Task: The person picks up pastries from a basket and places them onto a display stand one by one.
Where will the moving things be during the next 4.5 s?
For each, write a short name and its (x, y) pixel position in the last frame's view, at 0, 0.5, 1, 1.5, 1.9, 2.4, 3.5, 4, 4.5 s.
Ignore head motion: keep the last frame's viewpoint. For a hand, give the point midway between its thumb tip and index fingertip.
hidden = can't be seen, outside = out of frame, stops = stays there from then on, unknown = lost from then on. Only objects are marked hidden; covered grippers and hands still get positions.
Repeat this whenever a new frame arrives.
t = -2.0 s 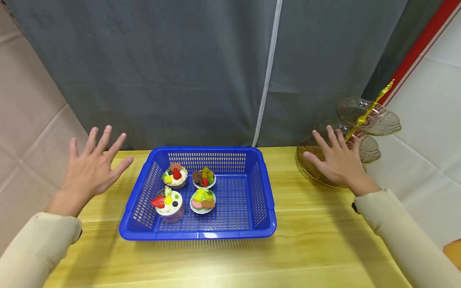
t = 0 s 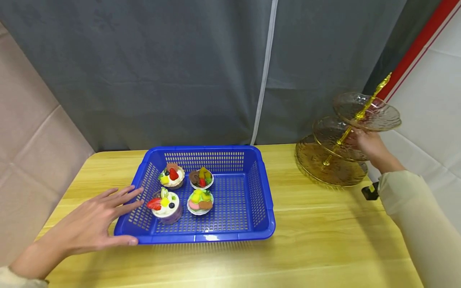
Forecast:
three-tier amber and gold display stand: (339, 141) (338, 142) (329, 143) (317, 145) (309, 147) (304, 150) stops

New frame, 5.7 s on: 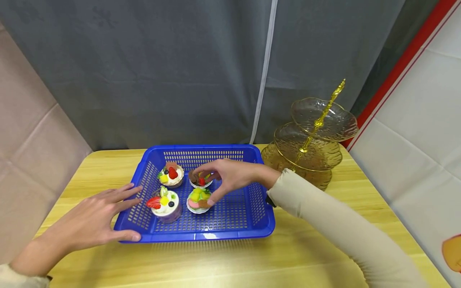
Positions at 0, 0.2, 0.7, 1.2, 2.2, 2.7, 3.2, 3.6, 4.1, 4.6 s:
cupcake with yellow, pink and green toppings: (200, 200) (200, 200) (200, 200) (200, 200) (192, 208) (190, 204) (188, 192) (189, 182) (208, 166) (250, 148)
right hand: (198, 191) (196, 193) (192, 198) (194, 201) (190, 209) (189, 205) (184, 196) (183, 185) (204, 167) (247, 148)

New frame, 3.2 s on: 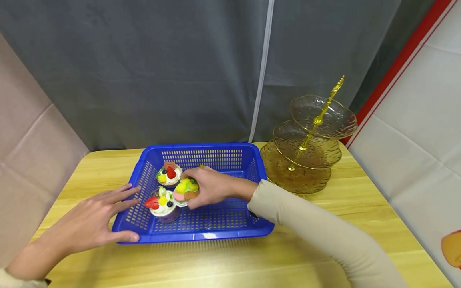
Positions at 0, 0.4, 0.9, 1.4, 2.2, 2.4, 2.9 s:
cupcake with yellow, pink and green toppings: (187, 192) (188, 182) (206, 166) (249, 147) (324, 116) (336, 115) (345, 113)
right hand: (182, 196) (182, 185) (202, 167) (245, 146) (324, 115) (337, 113) (347, 111)

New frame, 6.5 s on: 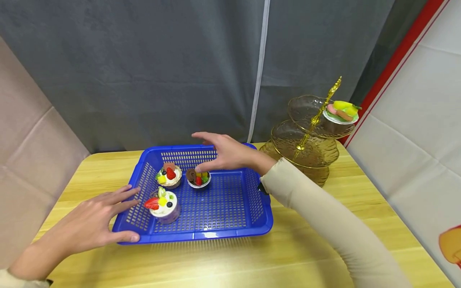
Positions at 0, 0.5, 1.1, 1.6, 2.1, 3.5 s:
chocolate cupcake with fruit and chocolate swirl: (199, 178) (199, 178) (199, 178) (197, 177) (195, 177) (225, 142)
right hand: (192, 152) (192, 165) (194, 175) (195, 178) (194, 180) (222, 144)

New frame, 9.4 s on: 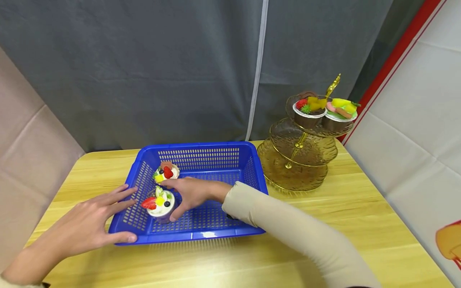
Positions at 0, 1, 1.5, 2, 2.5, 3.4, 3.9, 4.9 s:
purple cup cake with white cream and strawberry slices: (161, 205) (160, 204) (156, 204) (159, 188) (178, 173) (245, 157) (273, 152) (295, 151)
right hand: (162, 203) (160, 206) (158, 208) (158, 192) (177, 176) (245, 155) (275, 149) (301, 148)

